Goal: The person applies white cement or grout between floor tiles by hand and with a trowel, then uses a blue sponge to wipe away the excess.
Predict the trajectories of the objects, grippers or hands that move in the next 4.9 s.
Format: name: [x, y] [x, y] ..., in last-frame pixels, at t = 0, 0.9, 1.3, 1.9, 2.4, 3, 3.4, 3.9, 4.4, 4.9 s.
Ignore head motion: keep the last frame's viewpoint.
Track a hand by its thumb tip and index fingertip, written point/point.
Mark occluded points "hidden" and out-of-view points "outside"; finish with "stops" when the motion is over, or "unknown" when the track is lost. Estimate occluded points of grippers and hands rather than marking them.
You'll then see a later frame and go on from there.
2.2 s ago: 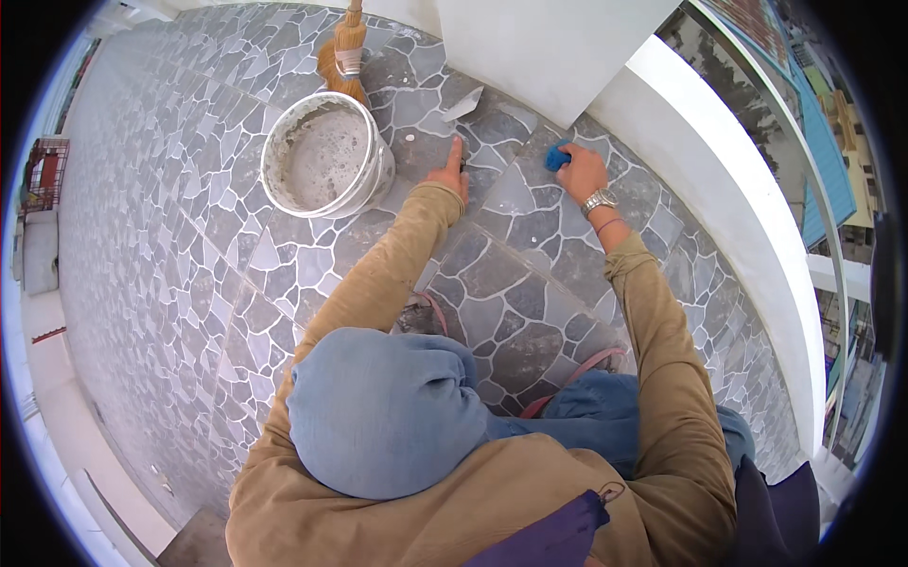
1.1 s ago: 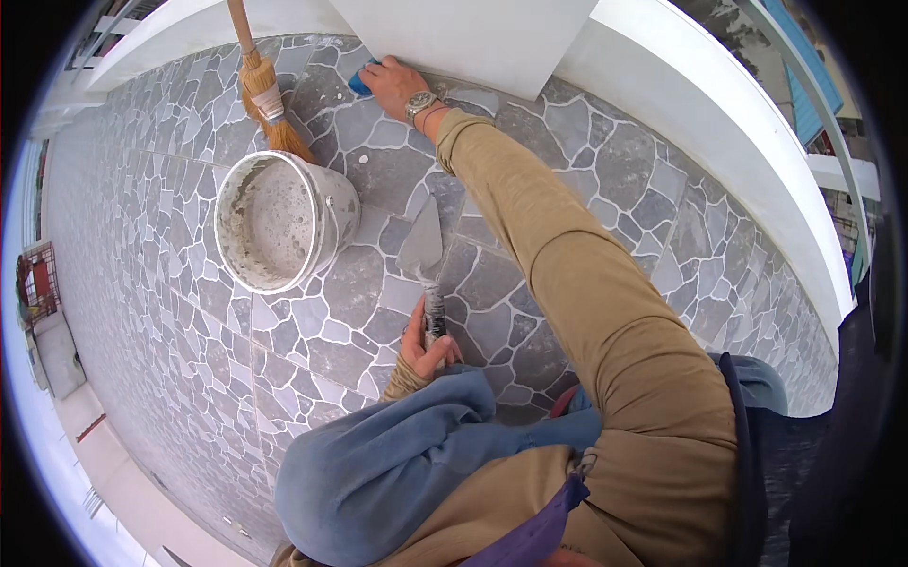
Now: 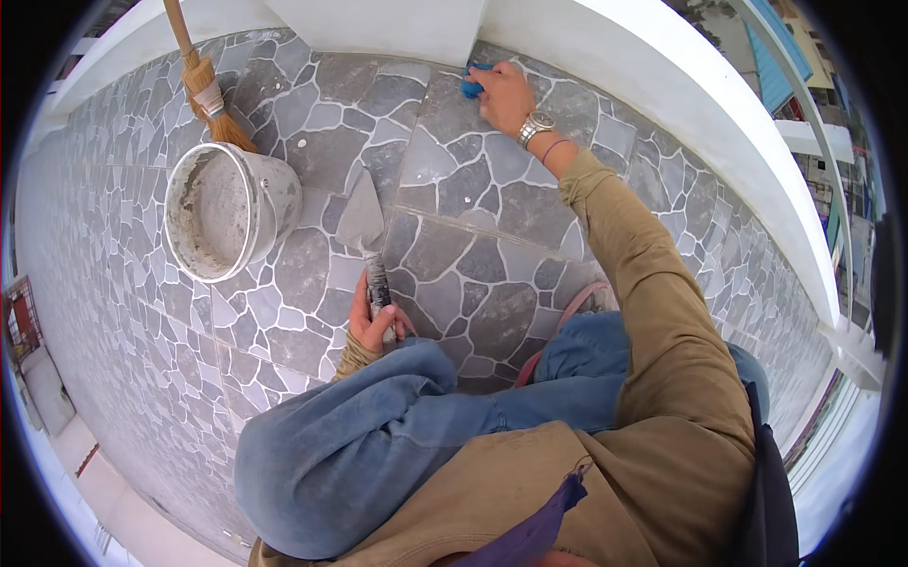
pointed metal trowel: [366, 245] [356, 247] [363, 243] [364, 242] [365, 241] [369, 240] [373, 232] [359, 241] [341, 252] [367, 287]
blue sponge: [474, 81] [457, 101] [451, 93] [473, 72] [478, 51] [418, 93] [469, 85] [407, 173] [406, 203] [239, 183]
right hand: [485, 90]/[473, 74] [476, 105]/[466, 88] [469, 104]/[458, 88] [493, 85]/[475, 73] [487, 76]/[479, 63] [432, 113]/[423, 102] [469, 107]/[462, 92] [430, 169]/[414, 159] [426, 190]/[413, 182] [192, 240]/[198, 229]

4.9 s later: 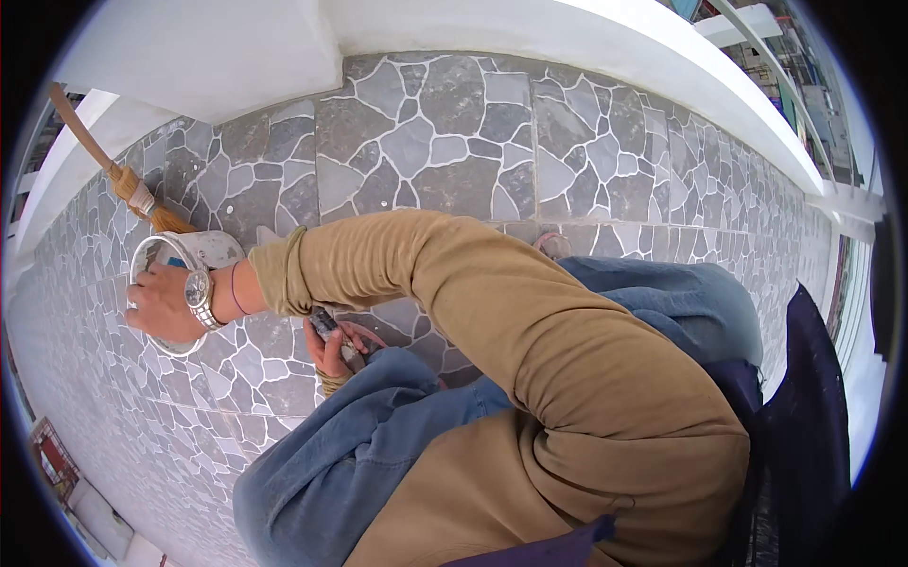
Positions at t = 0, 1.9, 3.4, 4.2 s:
pointed metal trowel: [321, 319] [744, 335] [778, 358] [763, 253]
left hand: [333, 335]/[317, 308] [631, 271]/[586, 243] [679, 222]/[692, 201] [709, 263]/[702, 256]
right hand: [154, 324]/[156, 314] [726, 376]/[720, 368] [773, 378]/[775, 380] [760, 278]/[760, 271]

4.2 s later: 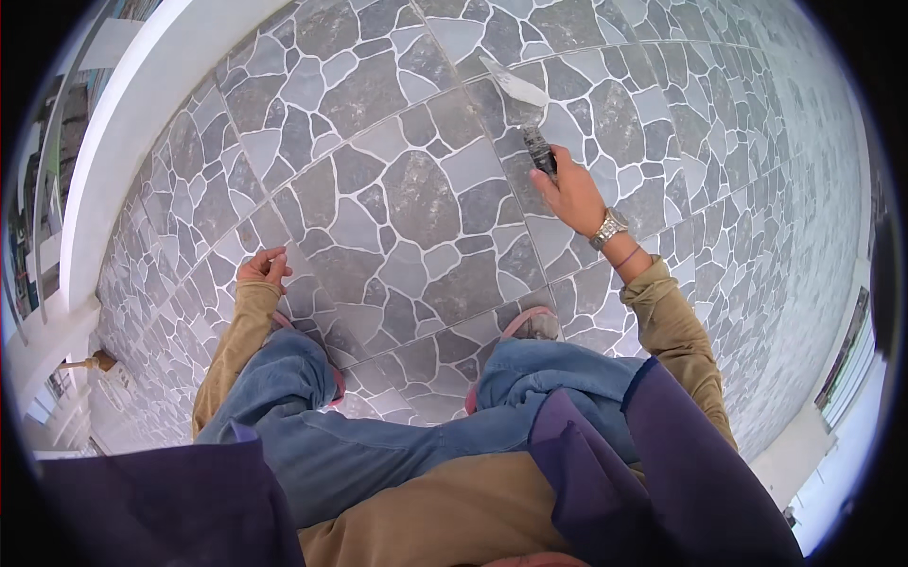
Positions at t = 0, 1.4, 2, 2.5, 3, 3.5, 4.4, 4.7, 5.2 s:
pointed metal trowel: [528, 106] [530, 158] [504, 120] [523, 93] [516, 144] [514, 120] [523, 165] [504, 138] [509, 140]
left hand: [283, 260]/[282, 250] [574, 221]/[570, 194] [564, 197]/[556, 190] [602, 173]/[591, 162] [573, 215]/[563, 205] [569, 194]/[561, 186] [574, 222]/[572, 217] [556, 199]/[561, 192] outside
right hand: [538, 173]/[551, 152] [549, 234]/[555, 229] [524, 207]/[524, 193] [559, 179]/[555, 163] [531, 227]/[533, 224] [541, 219]/[538, 205] [533, 239]/[533, 244] [517, 217]/[515, 201] [513, 203]/[529, 197]

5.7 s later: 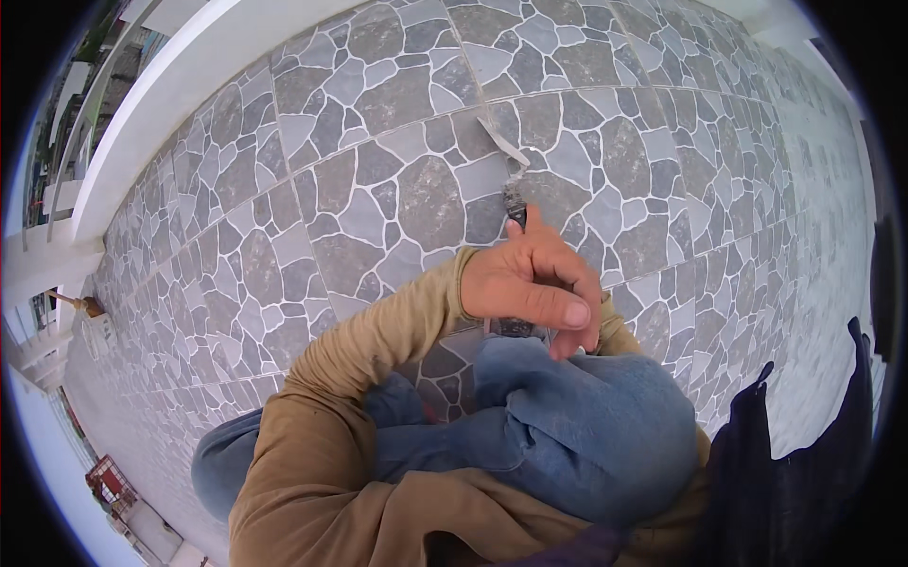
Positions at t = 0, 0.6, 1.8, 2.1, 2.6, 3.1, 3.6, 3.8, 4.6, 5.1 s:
pointed metal trowel: [516, 157] [517, 154] [516, 172] [501, 165] [523, 155] [516, 189] [536, 227] [523, 173] [521, 188] [546, 262]
left hand: [570, 316]/[589, 335] [546, 228]/[543, 232] [540, 250]/[540, 249] [530, 237]/[530, 237] [555, 251]/[553, 248] [545, 261]/[545, 258] [568, 301]/[567, 296] [560, 257]/[558, 255] [543, 267]/[542, 266] [588, 336]/[583, 331]
right hand: [510, 238]/[518, 226] [515, 252]/[513, 238] [511, 264]/[513, 253] [502, 260]/[501, 244] [515, 254]/[512, 234] [507, 268]/[506, 254] [532, 313]/[529, 286] [533, 288]/[526, 264] [507, 276]/[506, 258] [545, 316]/[545, 302]

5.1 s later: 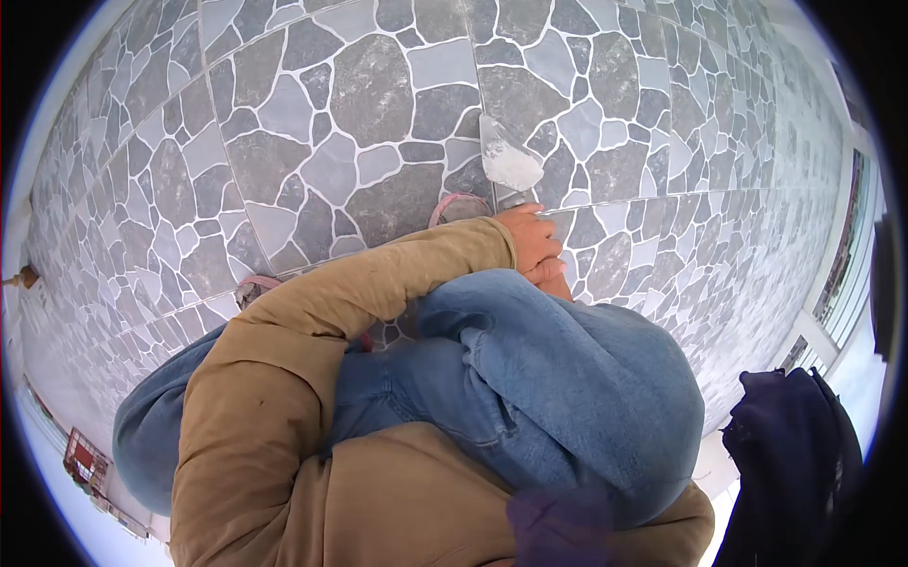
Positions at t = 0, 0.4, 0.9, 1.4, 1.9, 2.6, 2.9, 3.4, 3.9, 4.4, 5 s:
pointed metal trowel: [515, 170] [517, 114] [515, 68] [509, 93] [515, 83] [515, 88] [514, 91] [527, 112] [515, 51] [526, 104] [501, 41]
left hand: [554, 262]/[546, 254] [559, 199]/[553, 194] [575, 154]/[572, 150] [561, 154]/[555, 147] [552, 160]/[562, 147] [559, 161]/[567, 147] [552, 158]/[561, 145] [583, 171]/[581, 165] [566, 131]/[572, 118] [587, 165]/[587, 156] [529, 121]/[546, 106]
right hand: [506, 231]/[507, 215] [515, 202]/[516, 176] [538, 165]/[530, 170] [540, 195]/[547, 176] [559, 160]/[566, 155] [565, 165]/[572, 155] [559, 165]/[569, 156] [586, 181]/[594, 169] [572, 141]/[577, 125] [592, 173]/[593, 157] [539, 134]/[550, 115]

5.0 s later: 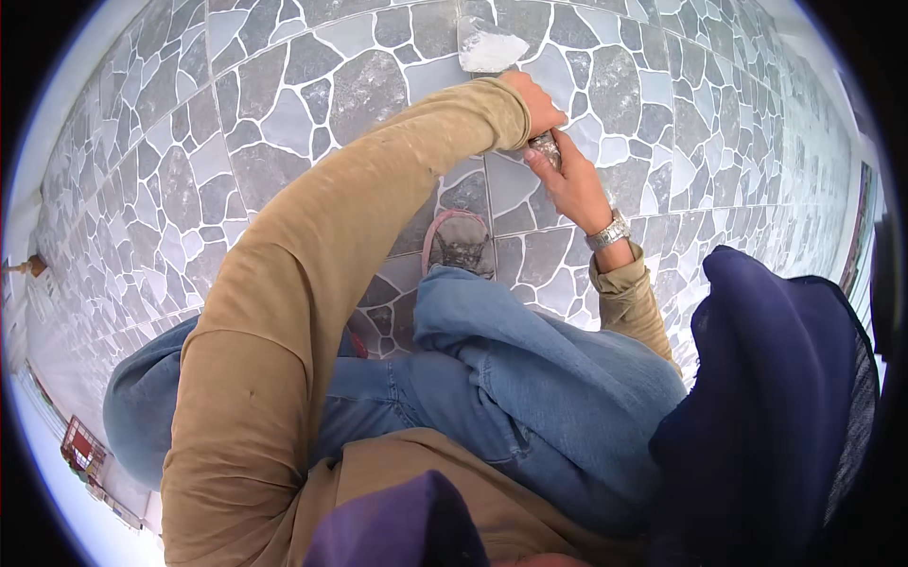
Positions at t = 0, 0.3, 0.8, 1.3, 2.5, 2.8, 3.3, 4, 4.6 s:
pointed metal trowel: [497, 55] [506, 108] [507, 148] [504, 98] [492, 31] [498, 30] [491, 28] [510, 96] [499, 57]
left hand: [525, 137]/[543, 121] [525, 196]/[566, 187] [547, 225]/[555, 207] [546, 185]/[564, 160] [538, 126]/[556, 101] [548, 113]/[567, 93] [549, 109]/[562, 85] [553, 172]/[565, 148] [542, 145]/[557, 121]
right hand: [533, 150]/[547, 130] [516, 215]/[521, 201] [542, 242]/[552, 217] [554, 184]/[560, 164] [550, 125]/[556, 110] [560, 109]/[568, 97] [551, 113]/[558, 93] [565, 171]/[566, 146] [556, 145]/[559, 127]

